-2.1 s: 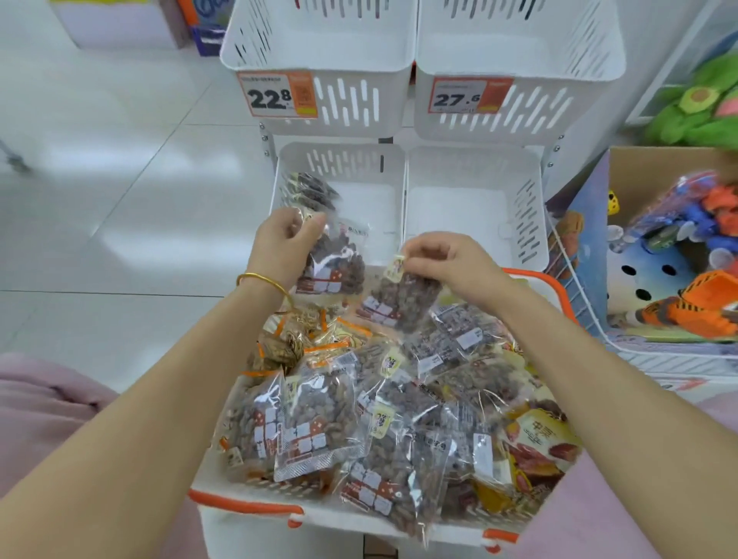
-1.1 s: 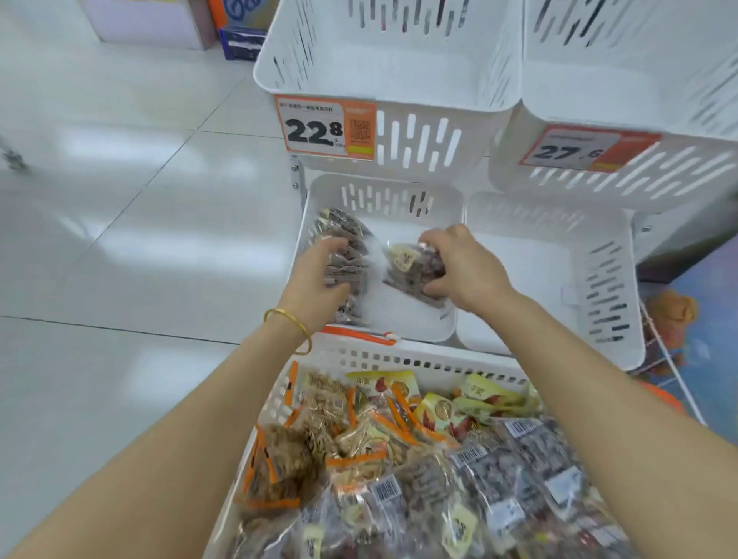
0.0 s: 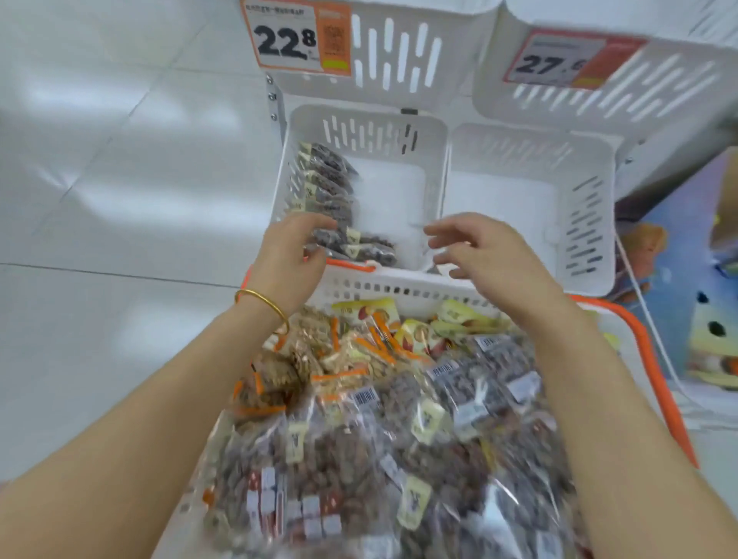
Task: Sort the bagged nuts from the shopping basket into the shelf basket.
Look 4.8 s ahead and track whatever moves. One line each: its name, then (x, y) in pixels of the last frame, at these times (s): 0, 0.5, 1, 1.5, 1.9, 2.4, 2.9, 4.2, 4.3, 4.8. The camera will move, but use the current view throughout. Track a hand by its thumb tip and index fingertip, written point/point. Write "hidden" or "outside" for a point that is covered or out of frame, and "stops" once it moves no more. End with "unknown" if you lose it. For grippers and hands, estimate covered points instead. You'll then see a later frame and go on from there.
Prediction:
clear bag of brown nuts: (331, 484) (315, 471) (369, 371) (371, 346) (417, 372) (413, 361) (404, 189) (346, 226) (356, 220) (371, 220)
clear bag of brown nuts: (444, 455) (429, 444) (499, 339) (478, 357) (487, 381) (454, 378) (419, 181) (348, 211) (353, 205) (368, 208)
left hand: (317, 243)/(335, 219) (370, 426)/(361, 410) (368, 307)/(361, 318) (374, 276)/(362, 299) (416, 269)/(411, 304) (469, 323)/(459, 301) (367, 208)/(356, 160) (332, 228)/(335, 192) (330, 226)/(331, 193) (438, 312)/(452, 292)
right hand: (447, 249)/(422, 227) (429, 436)/(445, 413) (523, 328)/(554, 311) (504, 336)/(509, 321) (492, 353)/(486, 340) (455, 336)/(471, 311) (416, 192)/(420, 144) (350, 222)/(365, 211) (364, 218)/(374, 196) (524, 369)/(505, 352)

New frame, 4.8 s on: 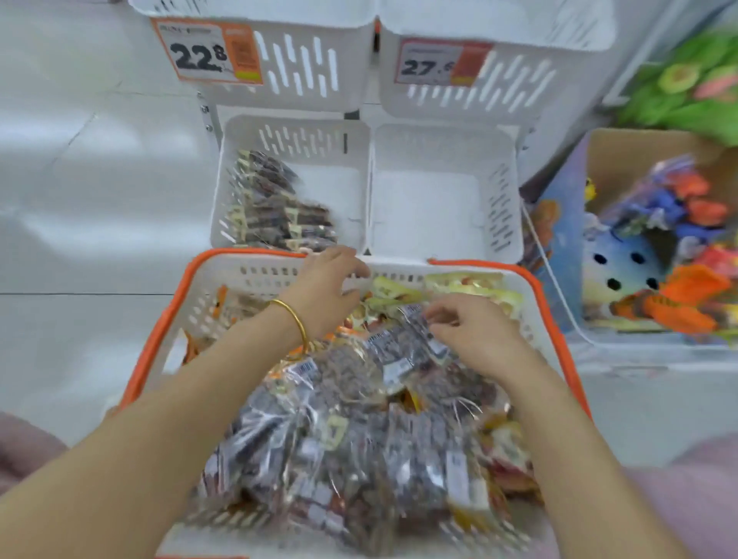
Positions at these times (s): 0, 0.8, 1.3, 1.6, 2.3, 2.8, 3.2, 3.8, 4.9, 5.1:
clear bag of brown nuts: (394, 352) (412, 355) (376, 295) (347, 278) (330, 272) (340, 306) (347, 289) (310, 165) (311, 198) (311, 206)
clear bag of brown nuts: (424, 328) (444, 303) (465, 268) (433, 275) (394, 314) (393, 325) (368, 288) (311, 153) (309, 184) (308, 192)
left hand: (356, 282)/(370, 264) (399, 406)/(404, 333) (354, 248)/(342, 267) (307, 228)/(313, 246) (302, 216)/(310, 239) (349, 244)/(348, 254) (375, 296)/(351, 259) (274, 194)/(270, 168) (303, 225)/(320, 207) (377, 303)/(393, 292)
right hand: (434, 322)/(419, 312) (458, 312)/(456, 319) (488, 265)/(479, 264) (446, 287)/(451, 267) (414, 329)/(423, 295) (382, 279)/(390, 278) (354, 242)/(369, 225) (335, 166)/(326, 134) (411, 253)/(388, 236) (479, 343)/(454, 331)

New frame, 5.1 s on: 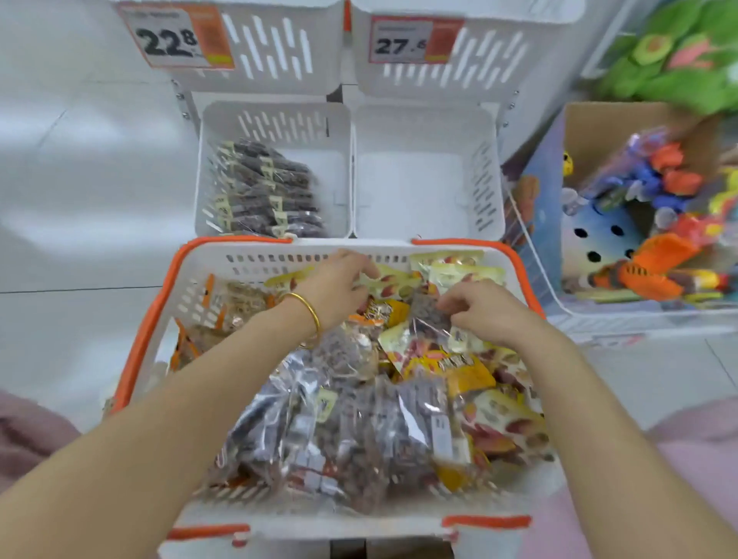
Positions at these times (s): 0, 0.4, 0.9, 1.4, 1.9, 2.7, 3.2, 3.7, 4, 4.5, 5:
clear bag of brown nuts: (344, 352) (344, 352) (347, 344) (359, 340) (348, 310) (319, 264) (323, 276) (317, 247) (295, 189) (289, 135) (292, 156)
clear bag of brown nuts: (431, 317) (420, 327) (405, 318) (402, 317) (411, 294) (406, 267) (377, 316) (344, 261) (308, 187) (288, 122) (290, 145)
left hand: (360, 283)/(376, 272) (330, 335)/(318, 303) (345, 383)/(322, 319) (367, 368)/(349, 325) (335, 314)/(333, 305) (294, 238)/(308, 248) (318, 251)/(303, 241) (336, 269)/(320, 212) (299, 201)/(289, 156) (257, 150)/(246, 118) (268, 151)/(265, 123)
right hand: (461, 317)/(438, 307) (411, 348)/(441, 289) (407, 322)/(429, 275) (415, 305)/(413, 289) (422, 287)/(435, 277) (434, 231)/(428, 252) (373, 286)/(378, 277) (329, 232)/(345, 228) (315, 214)/(303, 144) (333, 143)/(308, 112) (317, 155)/(316, 142)

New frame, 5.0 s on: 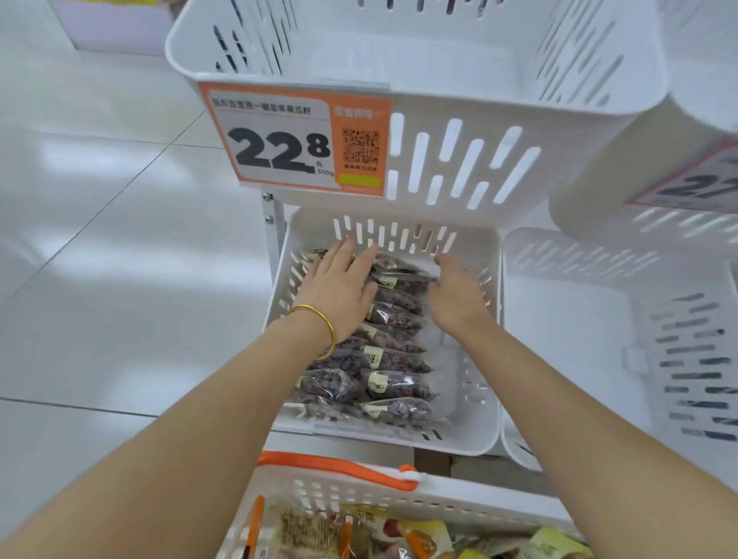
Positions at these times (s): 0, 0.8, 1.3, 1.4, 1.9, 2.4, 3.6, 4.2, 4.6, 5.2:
clear bag of brown nuts: outside outside outside outside outside outside (375, 270) (353, 243) (358, 246) (351, 250)
clear bag of brown nuts: outside outside outside outside outside outside (453, 294) (396, 253) (398, 255) (412, 256)
left hand: (370, 276)/(371, 235) (401, 432)/(403, 359) outside outside outside outside (329, 269)/(345, 256) (317, 234)/(336, 223) (360, 267)/(342, 236) (348, 285)/(340, 238)
right hand: (436, 284)/(432, 261) outside/(619, 558) outside outside outside outside (500, 300)/(488, 272) (421, 251)/(414, 241) (417, 259)/(425, 243) (405, 295)/(422, 249)

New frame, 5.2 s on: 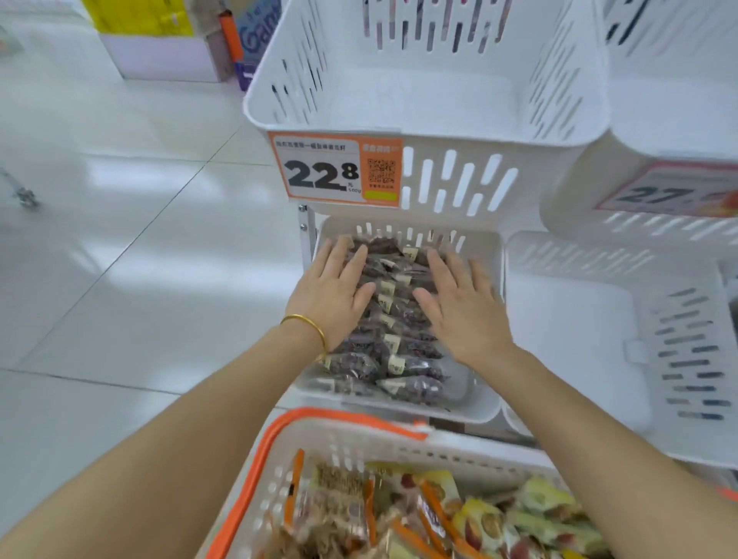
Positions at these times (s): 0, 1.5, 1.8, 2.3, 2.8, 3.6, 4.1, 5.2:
clear bag of brown nuts: hidden outside outside outside outside outside outside (462, 376)
clear bag of brown nuts: hidden outside outside outside outside outside outside (478, 370)
left hand: (371, 279)/(364, 241) outside outside outside outside/(444, 542) (452, 558)/outside outside/(498, 549) (418, 358)/(432, 340)
right hand: (419, 288)/(433, 250) outside outside outside outside/(670, 532) outside outside (475, 348)/(504, 368)

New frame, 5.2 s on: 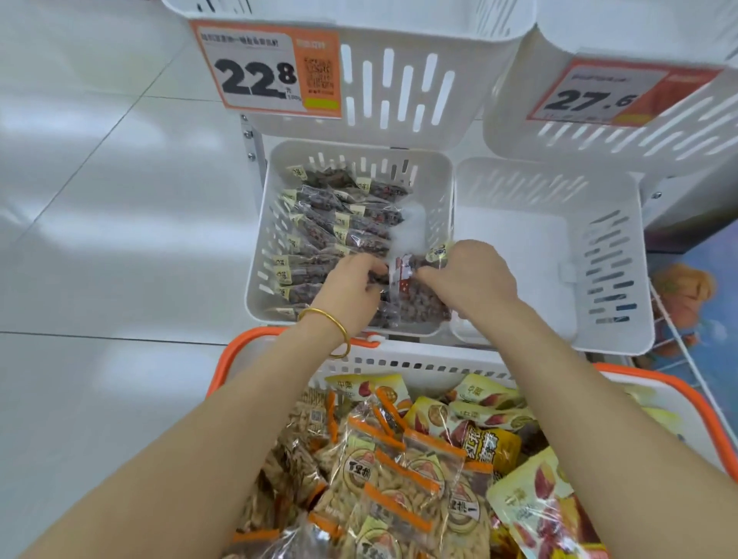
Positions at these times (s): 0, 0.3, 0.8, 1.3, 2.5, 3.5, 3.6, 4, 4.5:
clear bag of brown nuts: (422, 282) (454, 238) (424, 209) (406, 247) (426, 295) stops
clear bag of brown nuts: outside outside outside outside outside outside (489, 530) (522, 533) (527, 518)
left hand: (371, 282)/(385, 266) (369, 272)/(380, 255) (365, 268)/(376, 249) (365, 275)/(374, 255) (304, 538)/(325, 493) (318, 508)/(308, 502) (309, 477)/(310, 476) (425, 485)/(415, 445) outside/(341, 461)
right hand: (422, 268)/(448, 283) (460, 213)/(469, 232) (445, 207)/(447, 190) (414, 253)/(413, 263) outside outside (524, 502)/(500, 497) (571, 474)/(539, 477) (534, 491)/(548, 444)

